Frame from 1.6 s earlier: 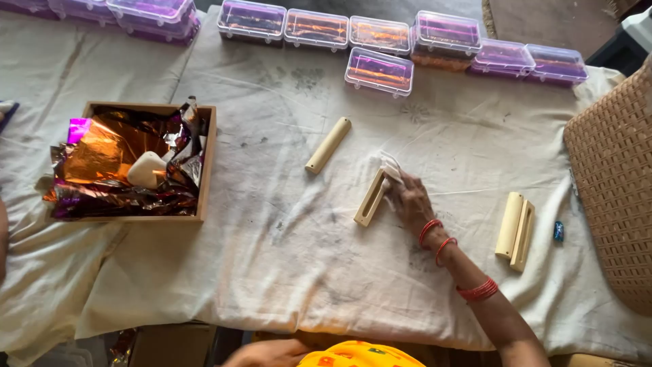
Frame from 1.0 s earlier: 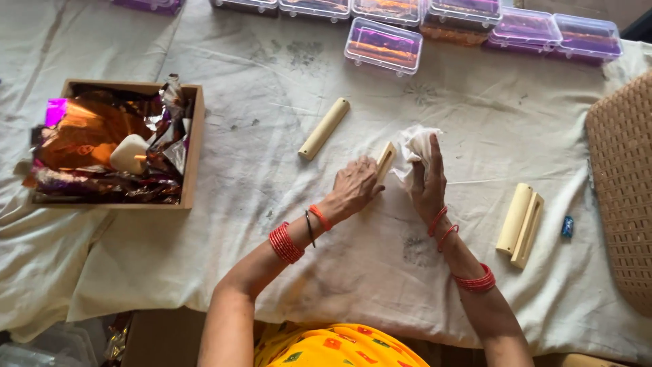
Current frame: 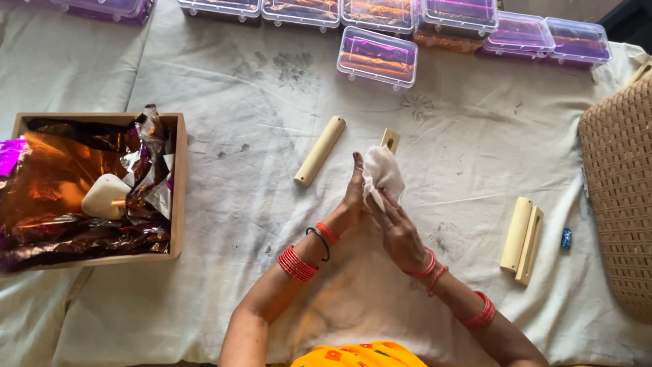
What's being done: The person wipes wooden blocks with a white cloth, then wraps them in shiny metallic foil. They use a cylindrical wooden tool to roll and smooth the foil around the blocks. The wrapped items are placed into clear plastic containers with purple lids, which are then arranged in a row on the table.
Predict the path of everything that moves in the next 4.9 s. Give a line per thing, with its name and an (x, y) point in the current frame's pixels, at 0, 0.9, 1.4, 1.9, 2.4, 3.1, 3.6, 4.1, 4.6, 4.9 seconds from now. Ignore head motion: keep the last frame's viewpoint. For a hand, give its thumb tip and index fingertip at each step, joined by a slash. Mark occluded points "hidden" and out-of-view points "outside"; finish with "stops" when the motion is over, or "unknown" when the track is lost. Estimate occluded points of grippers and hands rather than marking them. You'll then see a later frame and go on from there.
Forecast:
white cloth: (382, 173) (399, 154) (386, 153) (358, 175) (380, 155) (368, 182) (384, 212) (432, 115) (444, 173) (465, 179)
slotted wooden block: (384, 163) (390, 199) (378, 200) (370, 168) (359, 173) (368, 146) (387, 158) (400, 197) (396, 213) (396, 213)
left hand: (357, 159)/(378, 161) (385, 175)/(401, 180) (384, 174)/(393, 161) (369, 161)/(377, 143) (353, 150)/(388, 148) (351, 145)/(376, 133) (360, 147)/(377, 124) (395, 191)/(406, 172) (389, 182)/(385, 160) (383, 185)/(385, 171)
right hand: (389, 211)/(375, 190) (404, 174)/(398, 146) (393, 194)/(388, 168) (380, 209)/(380, 185) (370, 201)/(379, 171) (412, 156)/(432, 124) (439, 149)/(459, 122) (468, 138)/(478, 113) (420, 182)/(430, 151) (410, 191)/(412, 167)

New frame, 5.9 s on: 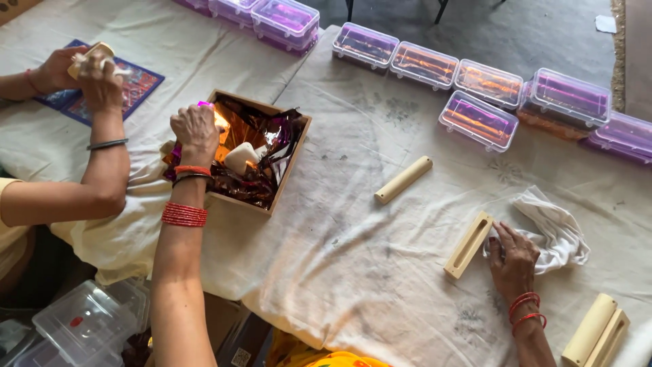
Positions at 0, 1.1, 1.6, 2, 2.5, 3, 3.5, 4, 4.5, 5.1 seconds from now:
orange and silver foil sheet: (222, 133) (222, 133) (222, 135) (236, 132) (228, 140) (231, 132) (230, 131) (226, 126) (191, 118) (287, 127)
white stone: (241, 158) (241, 158) (241, 158) (241, 158) (241, 158) (241, 158) (245, 165) (244, 164) (253, 168) (253, 160)
left hand: (214, 128)/(203, 121) (217, 128)/(196, 107) (207, 117)/(204, 121) (223, 120)/(218, 124) (233, 142)/(221, 136) (212, 129)/(213, 116) (214, 124)/(215, 106) (213, 117)/(208, 100) (152, 69)/(143, 63) (350, 156)/(348, 150)
right hand: (494, 241)/(497, 222) (495, 240)/(496, 222) (494, 244)/(497, 226) (495, 247)/(504, 229) (378, 187)/(370, 169) (242, 164)/(239, 147) (245, 186)/(234, 144) (242, 182)/(235, 144) (253, 181)/(241, 153) (362, 196)/(362, 175)

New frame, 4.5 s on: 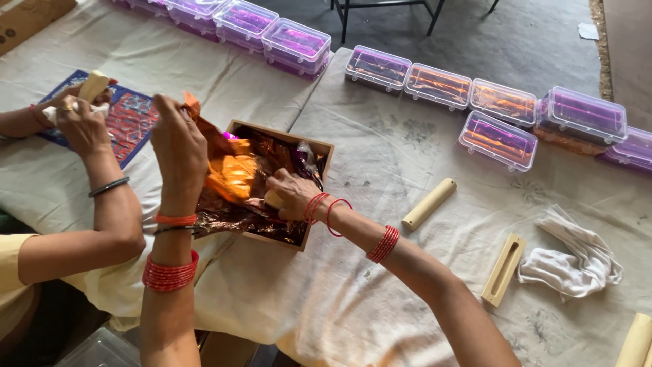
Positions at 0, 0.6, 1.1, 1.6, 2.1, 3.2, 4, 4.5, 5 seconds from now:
white cloth: (573, 257) (573, 257) (573, 257) (573, 257) (641, 265) (631, 272) stops
slotted wooden block: (503, 269) (503, 269) (503, 269) (514, 263) (594, 269) (587, 272) stops
slotted wooden block: (429, 204) (429, 204) (429, 204) (485, 239) (584, 242) stops
orange and silver foil sheet: (222, 155) (326, 160) (453, 222) (442, 210) (482, 186) (517, 316) (477, 261) (478, 267) (462, 254)
left hand: (186, 110)/(177, 104) (394, 188)/(392, 182) (518, 264)/(530, 255) (504, 240)/(505, 232) (574, 211)/(573, 203) (520, 280)/(519, 281) (462, 216)/(466, 234) (494, 217)/(505, 203) (471, 211)/(485, 197)
right hand: (281, 213)/(266, 185) (395, 222)/(394, 202) (421, 244)/(424, 215) (468, 272)/(466, 246) (523, 249)/(541, 217) (527, 275)/(529, 260) (535, 276)/(541, 271) (536, 265)/(536, 246) (527, 266)/(517, 254)

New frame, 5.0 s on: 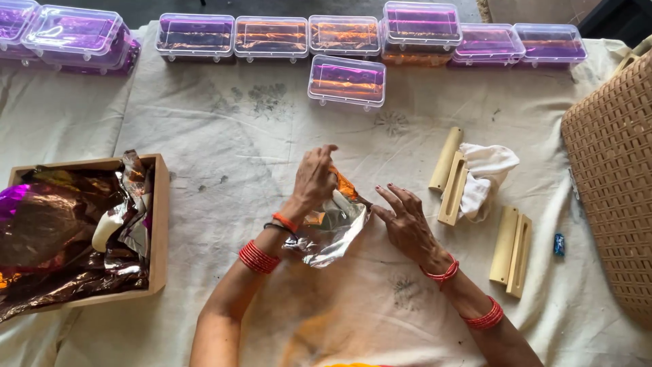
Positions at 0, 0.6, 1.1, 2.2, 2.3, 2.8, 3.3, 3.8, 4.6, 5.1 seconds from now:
slotted wooden block: (445, 159) (445, 159) (445, 159) (445, 159) (445, 159) (445, 159) (445, 159) (445, 159) (424, 159) (426, 158)
orange and silver foil sheet: (331, 219) (332, 202) (326, 191) (335, 207) (335, 208) (347, 216) (344, 212) (339, 215) (334, 219) (336, 222)
left hand: (327, 172)/(336, 153) (333, 181)/(326, 183) (347, 202)/(345, 170) (371, 233)/(373, 197) (371, 232)/(371, 201) (351, 218)/(365, 191) (350, 209)/(360, 178) (349, 196)/(342, 165) (349, 205)/(364, 184) (356, 222)/(362, 191)
right hand: (385, 211)/(373, 204) (384, 213)/(371, 206) (369, 156)/(362, 147) (354, 178)/(352, 163) (353, 194)/(344, 181) (374, 180)/(368, 168) (349, 236)/(341, 215) (382, 227)/(377, 213) (422, 178)/(412, 153) (423, 174)/(433, 156)

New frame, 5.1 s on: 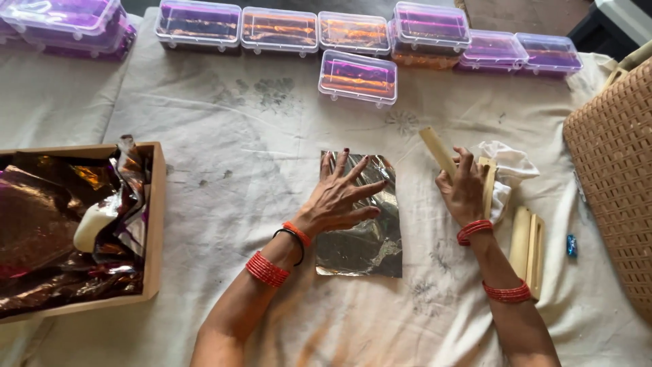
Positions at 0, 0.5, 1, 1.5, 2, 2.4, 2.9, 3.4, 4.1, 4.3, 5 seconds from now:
white cloth: (505, 173) (505, 173) (505, 173) (505, 173) (505, 173) (505, 173) (505, 173) (505, 173) (505, 173) (505, 173) (500, 187)
slotted wooden block: (484, 191) (484, 191) (484, 191) (484, 191) (484, 191) (484, 191) (484, 191) (484, 191) (484, 191) (484, 191) (438, 196)
slotted wooden block: (442, 158) (381, 218) (368, 166) (367, 166) (352, 182) stops
orange and silver foil sheet: (360, 216) (358, 218) (359, 223) (355, 223) (354, 226) (351, 221) (359, 219) (359, 221) (361, 230) (355, 228) (355, 234)
left hand: (382, 215)/(388, 184) (374, 214)/(383, 186) (377, 224)/(383, 195) (372, 224)/(378, 195) (337, 230)/(340, 213) (336, 227)/(340, 212) (341, 243)/(375, 242) (375, 308)/(388, 280) (375, 306)/(385, 283) stops
right hand: (445, 171)/(457, 152) (400, 194)/(371, 200) (376, 181)/(368, 172) (377, 176)/(374, 166) (364, 187)/(366, 176) (370, 178)/(370, 163) (384, 184)/(377, 171) (379, 197)/(370, 172) (450, 159)/(447, 145) (469, 179)/(478, 164) (433, 208)/(449, 190)

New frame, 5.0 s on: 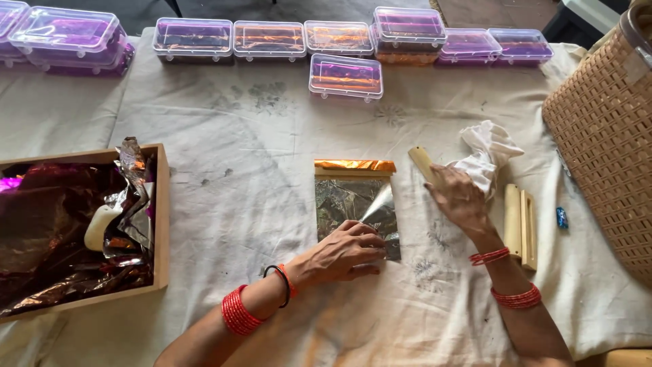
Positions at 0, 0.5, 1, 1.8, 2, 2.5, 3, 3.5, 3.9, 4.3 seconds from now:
white cloth: (487, 153) (472, 161) stops
slotted wooden block: (432, 175) (450, 174) (348, 204) (348, 170) (350, 165) (337, 175) (351, 160) (343, 165) stops
right hand: (428, 186)/(441, 167) (454, 176)/(448, 166) (370, 221)/(356, 189) (368, 186)/(362, 155) (370, 184)/(363, 151) (361, 188)/(352, 158) (367, 176)/(362, 149) (364, 175)/(357, 150) (358, 171)/(357, 149) (360, 171)/(357, 150)

